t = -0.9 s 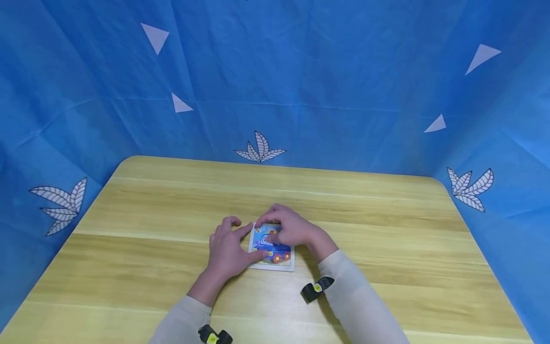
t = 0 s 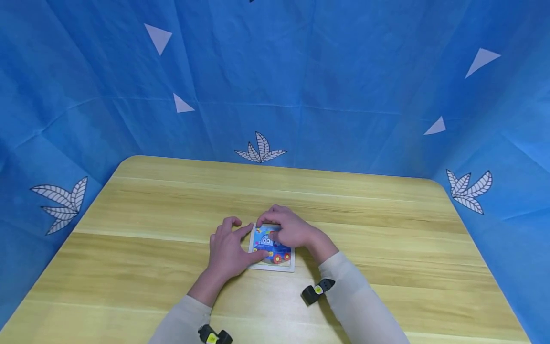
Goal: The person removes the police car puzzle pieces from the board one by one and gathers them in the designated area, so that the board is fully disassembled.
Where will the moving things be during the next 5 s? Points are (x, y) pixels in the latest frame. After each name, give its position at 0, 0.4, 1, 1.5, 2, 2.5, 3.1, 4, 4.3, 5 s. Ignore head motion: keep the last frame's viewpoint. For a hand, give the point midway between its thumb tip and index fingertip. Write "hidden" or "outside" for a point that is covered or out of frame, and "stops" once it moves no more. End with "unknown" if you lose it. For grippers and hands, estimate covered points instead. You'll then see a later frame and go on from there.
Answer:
light blue corner puzzle piece: (261, 231) (261, 231) (261, 231) (261, 231) (262, 230) (264, 230) (263, 231) (269, 228) (279, 225) (307, 226)
right hand: (266, 230) (267, 230) (267, 228) (267, 227) (268, 226) (267, 229) (265, 233) (274, 228) (285, 226) (311, 225)

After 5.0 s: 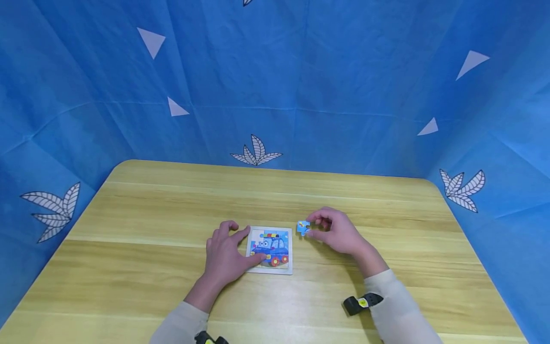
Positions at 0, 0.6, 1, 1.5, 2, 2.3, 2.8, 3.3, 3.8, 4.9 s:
right hand: (308, 227) (313, 227) (314, 226) (311, 225) (291, 228) (282, 233) (272, 231) (269, 238) stops

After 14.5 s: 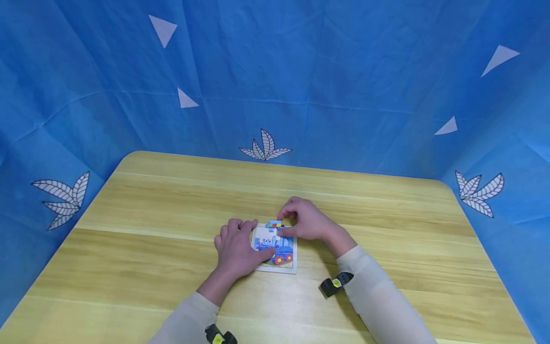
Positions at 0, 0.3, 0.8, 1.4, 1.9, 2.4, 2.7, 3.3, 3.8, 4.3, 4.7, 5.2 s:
puzzle piece with siren lights: (276, 225) (275, 223) (280, 219) (317, 220) (336, 224) stops
right hand: (280, 227) (280, 225) (287, 220) (321, 223) (342, 226) (341, 229) (340, 228) (336, 226) (312, 229) (295, 236) stops

